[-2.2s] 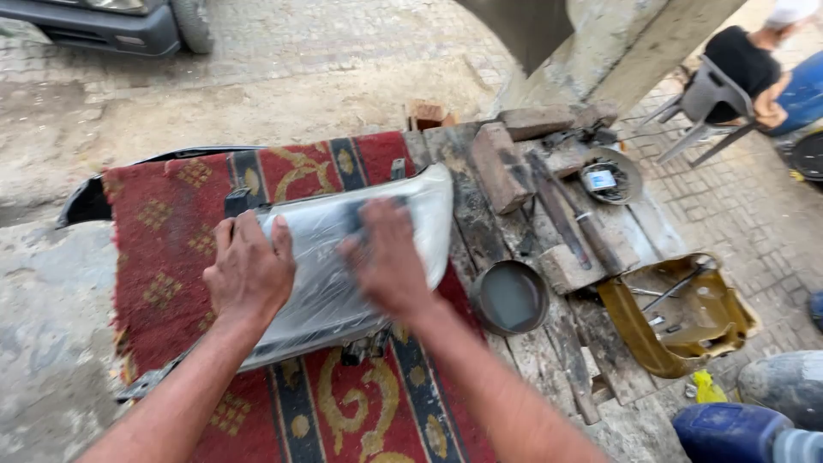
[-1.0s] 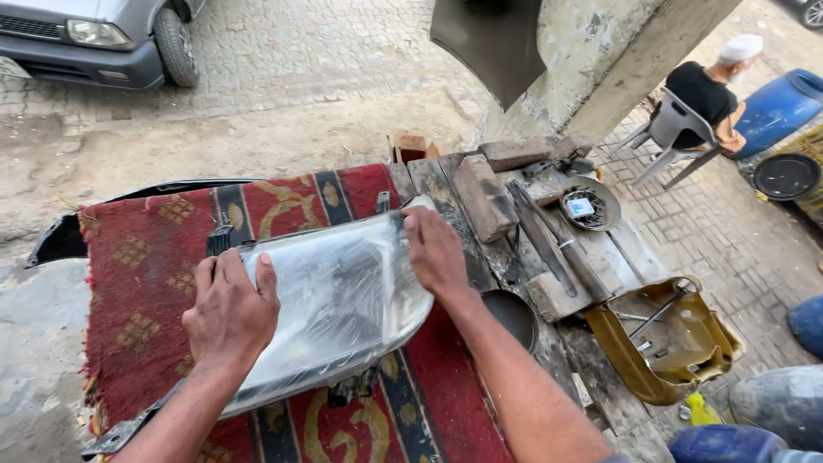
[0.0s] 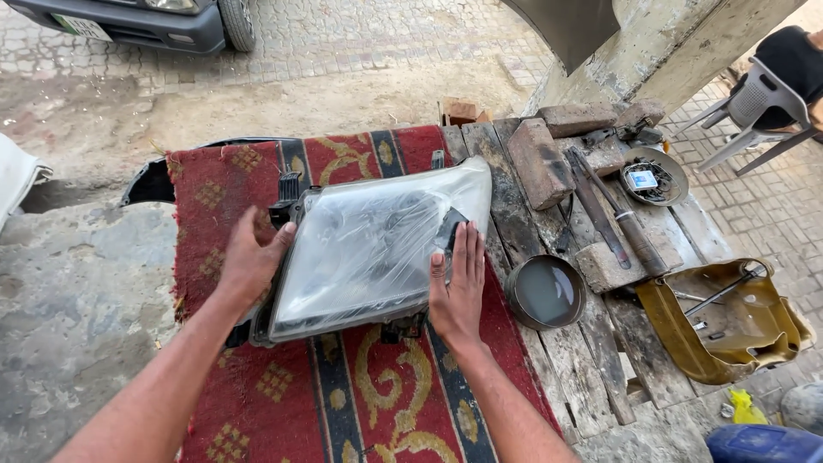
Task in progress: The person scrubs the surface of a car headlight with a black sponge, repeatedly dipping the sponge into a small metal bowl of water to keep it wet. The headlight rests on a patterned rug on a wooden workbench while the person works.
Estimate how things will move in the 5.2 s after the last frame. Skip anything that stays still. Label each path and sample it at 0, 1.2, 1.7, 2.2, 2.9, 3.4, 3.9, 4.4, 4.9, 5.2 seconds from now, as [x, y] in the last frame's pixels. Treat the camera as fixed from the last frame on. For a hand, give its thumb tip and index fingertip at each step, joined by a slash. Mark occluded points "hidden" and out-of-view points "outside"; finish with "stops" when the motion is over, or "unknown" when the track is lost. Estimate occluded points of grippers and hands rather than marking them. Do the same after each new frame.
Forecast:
cloudy car headlight: [369, 255] [426, 255] [421, 241] [407, 257] [393, 257] [396, 247] [400, 248] [405, 253] stops
black sponge pad: [451, 237] [428, 221] [428, 260] [473, 183] [472, 206] [441, 243] [441, 231] [468, 237] [391, 242] [375, 214]
left hand: [298, 229]/[258, 213] [358, 213]/[340, 259] [341, 203]/[330, 248] [329, 220]/[325, 276] [316, 217]/[318, 277] [323, 208]/[316, 280] [316, 215]/[323, 269] [319, 227]/[325, 281] [331, 210]/[327, 273] [331, 213]/[323, 276]
right hand: [436, 253]/[462, 223] [406, 258]/[401, 208] [416, 306]/[390, 252] [465, 192]/[464, 167] [462, 232]/[459, 194] [420, 300]/[403, 233] [416, 282]/[400, 231] [438, 281]/[449, 222] [356, 316]/[343, 243] [331, 285]/[331, 220]

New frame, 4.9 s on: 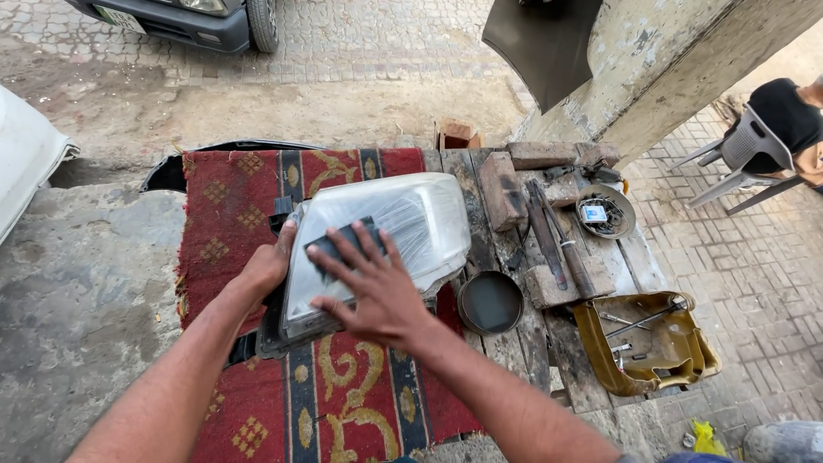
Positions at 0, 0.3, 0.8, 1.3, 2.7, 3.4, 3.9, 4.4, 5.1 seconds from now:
black sponge pad: [345, 248] [336, 225] [378, 224] [336, 259] [383, 237] [317, 236] [355, 278] [322, 284] [291, 285]
left hand: [305, 218]/[301, 267] [303, 220]/[296, 269] [300, 219]/[295, 258] [298, 214]/[296, 261] [298, 228]/[300, 276] [297, 226]/[294, 267] [287, 229]/[290, 270] [298, 230]/[298, 270] [306, 221]/[301, 250]
right hand: [308, 301]/[309, 245] [292, 276]/[302, 226] [346, 265]/[356, 219] [284, 329]/[314, 246] [322, 282]/[358, 230] [272, 286]/[293, 233] [329, 324]/[339, 264] [284, 329]/[287, 293] [271, 337]/[260, 295]

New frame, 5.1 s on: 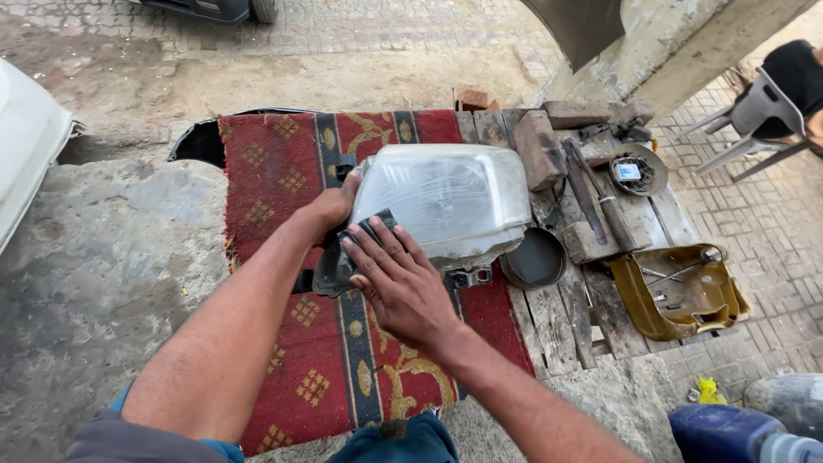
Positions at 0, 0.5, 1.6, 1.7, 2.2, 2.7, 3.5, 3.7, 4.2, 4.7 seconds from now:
black sponge pad: [370, 231] [429, 230] [421, 224] [361, 229] [436, 220] [380, 217] [368, 217] [408, 221] [352, 215] [434, 205]
right hand: [353, 282]/[341, 241] [419, 270]/[404, 232] [429, 250]/[399, 239] [375, 263]/[339, 253] [439, 246]/[421, 236] [374, 246]/[358, 236] [373, 251]/[346, 244] [419, 247]/[393, 237] [362, 246]/[338, 241] [426, 233]/[416, 207]

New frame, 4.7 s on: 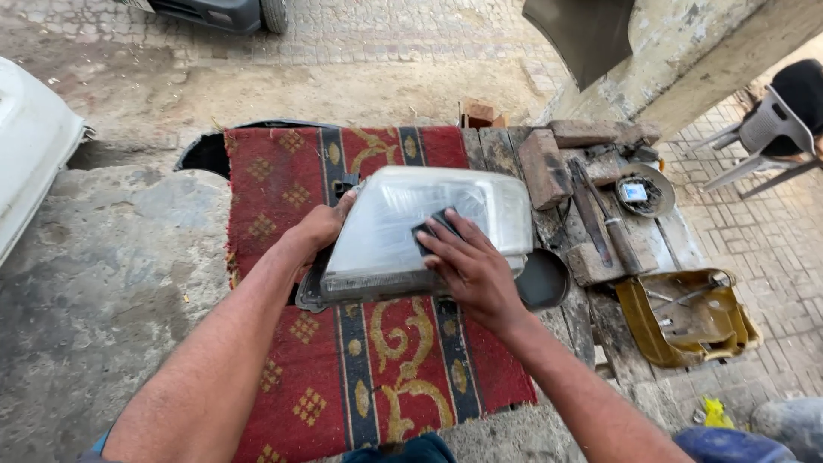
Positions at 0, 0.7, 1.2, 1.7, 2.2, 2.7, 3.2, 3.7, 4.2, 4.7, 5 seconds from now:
cloudy car headlight: [418, 235] [416, 243] [402, 262] [403, 265] [394, 266] [402, 270] [408, 266] [408, 261] [401, 261] [403, 249] [398, 250]
black sponge pad: [436, 230] [497, 216] [461, 225] [491, 217] [462, 229] [444, 207] [424, 222] [403, 237] [436, 232] [477, 208] [502, 207]
left hand: [365, 192]/[349, 229] [357, 200]/[349, 239] [347, 249]/[337, 264] [344, 264]/[334, 262] [331, 266]/[324, 252] [327, 269]/[324, 245] [340, 255]/[332, 272] [340, 237]/[334, 280] [332, 254]/[328, 251] [421, 200]/[408, 190] [411, 201]/[402, 189]
right hand: [427, 258]/[417, 232] [463, 239]/[494, 203] [435, 265]/[443, 224] [459, 236]/[484, 207] [426, 266]/[446, 224] [419, 218]/[432, 203] [318, 243]/[339, 218] [369, 283]/[393, 236] [397, 285]/[423, 232] [439, 231]/[463, 202] [485, 221]/[493, 197]

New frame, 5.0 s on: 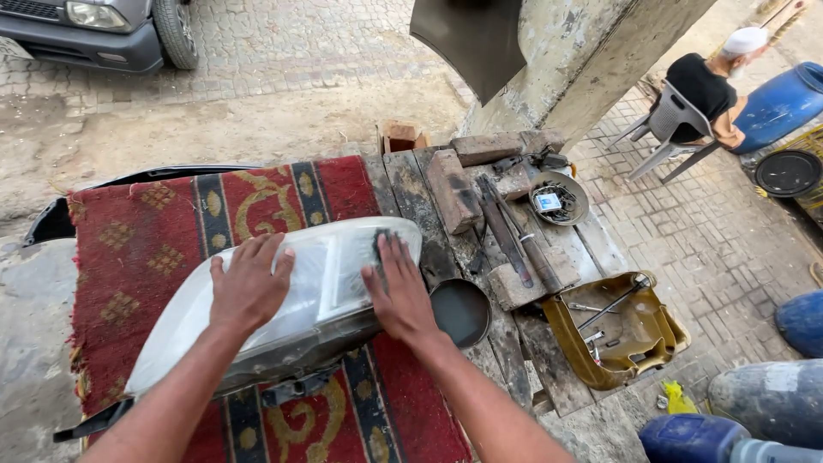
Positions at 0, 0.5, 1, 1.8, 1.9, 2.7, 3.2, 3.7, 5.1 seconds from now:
black sponge pad: [386, 247] [347, 292] [406, 242] hidden hidden hidden [370, 266] [385, 273] [407, 248]
right hand: [362, 268]/[381, 235] [310, 366]/[328, 286] [386, 241]/[405, 227] [413, 199]/[407, 212] [395, 210]/[400, 211] [364, 244]/[362, 231] [333, 307]/[363, 256] [356, 312]/[380, 264] [388, 245]/[408, 239]

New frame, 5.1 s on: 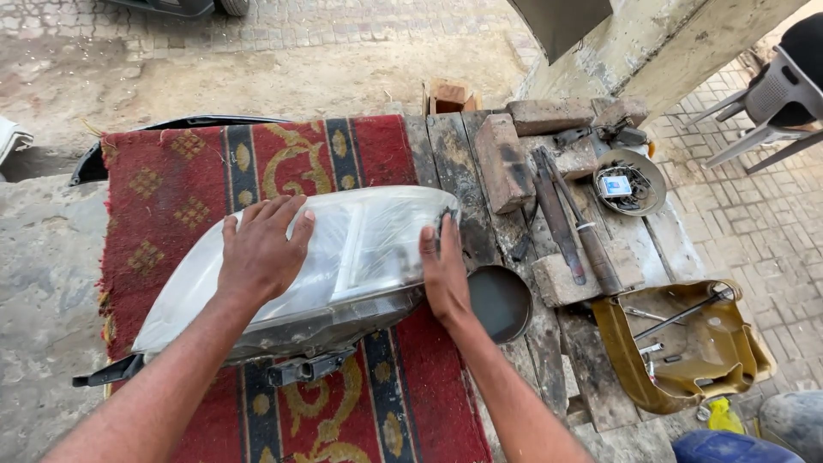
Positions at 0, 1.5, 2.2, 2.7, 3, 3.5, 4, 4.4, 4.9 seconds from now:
black sponge pad: [445, 226] [410, 228] [386, 246] [356, 289] [367, 288] [409, 235] [393, 255] [381, 267] [404, 216]
left hand: [308, 210]/[304, 199] [314, 237]/[312, 206] [306, 239]/[306, 211] [305, 243]/[306, 213] [303, 241]/[305, 211] [300, 241]/[302, 210] [292, 236]/[295, 208] stops
right hand: [422, 222]/[447, 216] [373, 256]/[404, 221] [351, 277]/[371, 233] [314, 335]/[342, 274] [302, 338]/[355, 271] [387, 258]/[407, 221] [343, 288]/[378, 234] [332, 324]/[360, 258] [401, 243]/[404, 206]

